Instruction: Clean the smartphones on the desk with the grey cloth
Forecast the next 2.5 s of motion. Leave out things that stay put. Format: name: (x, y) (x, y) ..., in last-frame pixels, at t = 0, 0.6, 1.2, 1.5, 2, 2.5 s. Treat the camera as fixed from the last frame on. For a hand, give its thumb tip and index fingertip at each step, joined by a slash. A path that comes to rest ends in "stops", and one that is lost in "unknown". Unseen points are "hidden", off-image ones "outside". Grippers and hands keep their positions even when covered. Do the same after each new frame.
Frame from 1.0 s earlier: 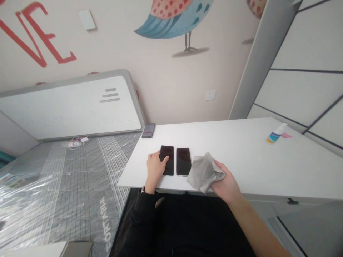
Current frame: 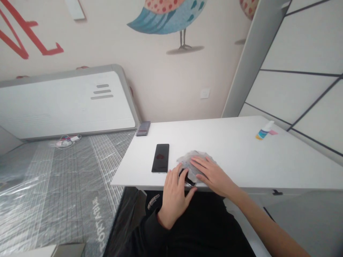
black smartphone in clear case: (189, 177) (197, 170) (197, 170) (197, 170) (191, 176) (198, 170)
grey cleaning cloth: (194, 163) (191, 173) (190, 173) (190, 175) (194, 167) (190, 174)
left hand: (192, 186)/(189, 170) (189, 187)/(179, 165) (189, 188)/(179, 165) (188, 189)/(180, 165) (188, 187)/(180, 164) (185, 191)/(178, 163)
right hand: (195, 176)/(190, 161) (189, 198)/(183, 168) (188, 199)/(184, 168) (188, 205)/(181, 172) (188, 191)/(184, 166) (189, 208)/(181, 176)

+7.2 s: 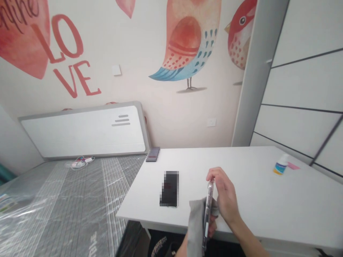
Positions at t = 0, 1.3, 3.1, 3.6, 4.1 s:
black smartphone in clear case: (207, 214) (215, 230) (217, 237) (220, 239) (219, 243)
grey cleaning cloth: (197, 225) (205, 234) hidden (208, 241) (205, 245)
left hand: (215, 204)/(220, 204) (226, 223)/(231, 223) unknown
right hand: (218, 177)/(209, 184) (199, 187)/(202, 199) (202, 198)/(209, 210) (205, 202)/(209, 213) (198, 194)/(206, 206)

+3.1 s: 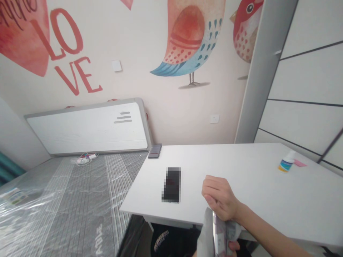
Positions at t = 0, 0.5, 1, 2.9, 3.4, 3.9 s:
black smartphone in clear case: (219, 232) (222, 234) (220, 237) (217, 231) (213, 218) hidden
grey cleaning cloth: hidden (209, 235) (206, 239) (208, 241) (207, 227) hidden
right hand: (204, 194)/(211, 206) (207, 198)/(210, 209) (200, 190)/(208, 202) (209, 184)/(209, 198) (208, 180)/(209, 198) (211, 178)/(203, 167)

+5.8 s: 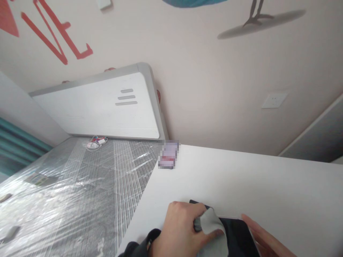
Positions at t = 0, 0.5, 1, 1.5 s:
black smartphone in clear case: (234, 238) (232, 230) outside outside
grey cleaning cloth: (213, 233) (211, 225) outside outside
left hand: (219, 234)/(200, 230) (218, 238)/(199, 229) (225, 240)/(205, 246) outside

